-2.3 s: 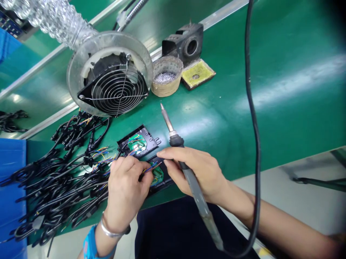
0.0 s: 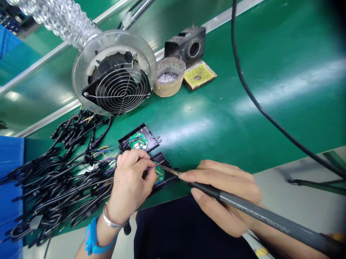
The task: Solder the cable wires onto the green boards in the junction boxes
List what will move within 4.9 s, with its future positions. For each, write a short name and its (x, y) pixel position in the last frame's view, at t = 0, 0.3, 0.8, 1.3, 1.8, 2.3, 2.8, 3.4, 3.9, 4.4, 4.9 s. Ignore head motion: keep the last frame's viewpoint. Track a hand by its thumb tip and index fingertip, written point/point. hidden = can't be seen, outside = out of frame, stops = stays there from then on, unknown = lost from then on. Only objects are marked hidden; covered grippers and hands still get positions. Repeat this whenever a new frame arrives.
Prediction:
soldering iron: (238, 204) (237, 203) (235, 214) (249, 194) (193, 188) (202, 190) (259, 212) (239, 206) (234, 207) (241, 226) (259, 222)
right hand: (197, 186)/(180, 179) (198, 187)/(182, 179) (200, 193)/(185, 188) (206, 172)/(203, 154) (170, 169)/(159, 167) (178, 169)/(166, 166) (206, 188)/(193, 171) (198, 190)/(183, 180) (199, 190)/(183, 181) (204, 200)/(188, 192) (215, 199)/(199, 190)

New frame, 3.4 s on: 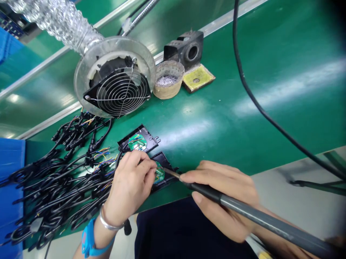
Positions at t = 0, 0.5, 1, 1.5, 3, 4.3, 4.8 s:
soldering iron: (238, 206) (234, 208) (240, 227) (256, 221) (268, 108) (214, 71) (214, 71)
black junction box with cables: (160, 173) (160, 173) (160, 173) (160, 173) (160, 173) (139, 194) (148, 164)
left hand: (152, 166)/(156, 167) (153, 165)/(156, 167) (153, 164)/(156, 168) (152, 166)/(155, 168) (151, 165)/(154, 169) (78, 201)/(79, 201) (130, 213)/(126, 205)
right hand: (198, 191)/(183, 181) (199, 191)/(183, 183) (204, 201)/(188, 193) (215, 200)/(199, 192) (211, 99)/(211, 82) (134, 182)/(131, 184) (79, 196)/(84, 197)

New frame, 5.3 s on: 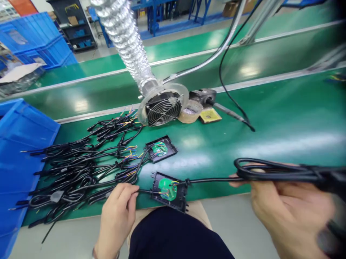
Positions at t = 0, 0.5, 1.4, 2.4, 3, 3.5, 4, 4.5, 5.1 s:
black junction box with cables: (169, 191) (179, 187) (173, 179) (161, 171) (163, 172) (167, 184) stops
black junction box with cables: (161, 149) (161, 149) (161, 149) (161, 149) (161, 149) (165, 148) (164, 155) (165, 156) (159, 156)
left hand: (134, 194)/(140, 189) (182, 200)/(183, 170) (181, 191)/(180, 177) (172, 203)/(176, 191) (174, 203)/(174, 186) (167, 161)/(162, 142) (164, 160)/(166, 140) (164, 158)/(172, 142) (165, 159)/(170, 149)
right hand: (241, 169)/(241, 167) (213, 176)/(207, 168) (192, 185)/(190, 185) (115, 194)/(116, 199) (100, 204)/(103, 197) (262, 145)/(238, 126) (213, 146)/(211, 132) (181, 146)/(179, 149) (181, 151)/(178, 155)

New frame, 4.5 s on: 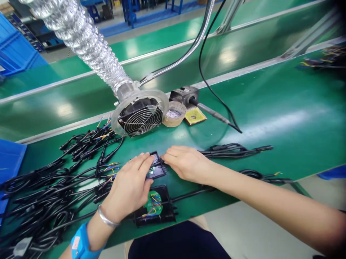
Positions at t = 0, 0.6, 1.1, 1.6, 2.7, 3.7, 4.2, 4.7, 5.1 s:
black junction box with cables: (154, 205) (154, 205) (154, 205) (154, 205) (154, 205) (154, 205) (148, 210) stops
black junction box with cables: (152, 167) (147, 168) (144, 171) (146, 173) (143, 173) (145, 177) stops
left hand: (148, 177)/(155, 158) (150, 179)/(154, 165) (150, 190)/(152, 172) (144, 183)/(150, 167) (122, 182)/(127, 187) (133, 203)/(140, 190) (131, 228)/(136, 223) (123, 227)/(132, 225) (122, 226)/(134, 215)
right hand: (167, 160)/(165, 162) (167, 165)/(165, 169) (168, 168)/(165, 171) (167, 165)/(166, 168) (135, 181)/(139, 185) (155, 185)/(146, 175) (146, 222)/(140, 221) (144, 216)/(144, 217) (144, 213)/(143, 215)

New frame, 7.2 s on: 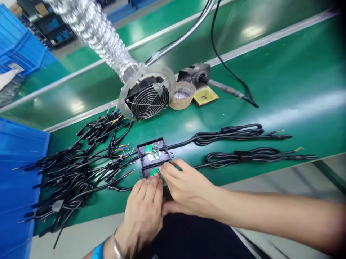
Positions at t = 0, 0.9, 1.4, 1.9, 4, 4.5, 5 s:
black junction box with cables: (157, 177) (160, 182) (166, 192) outside (26, 120) stops
black junction box with cables: (154, 154) (154, 154) (147, 143) outside (31, 107) stops
black junction box with green board: hidden hidden hidden hidden outside outside (168, 155)
black junction box with green board: hidden hidden hidden hidden outside outside (180, 181)
left hand: (160, 198)/(164, 181) (130, 190)/(123, 164) (112, 192)/(113, 177) outside outside outside (169, 165)/(167, 161)
right hand: (159, 208)/(163, 178) (220, 161)/(213, 135) unknown

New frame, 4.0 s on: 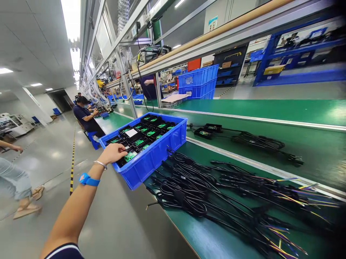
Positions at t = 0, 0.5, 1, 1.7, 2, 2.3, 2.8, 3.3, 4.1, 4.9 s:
black junction box with green board: (122, 149) (208, 168) outside hidden hidden hidden hidden hidden outside outside
black junction box with green board: (130, 156) (201, 204) outside outside stops
left hand: (127, 151)/(125, 148) (198, 184)/(203, 181) outside (340, 228)/(332, 228) outside unknown

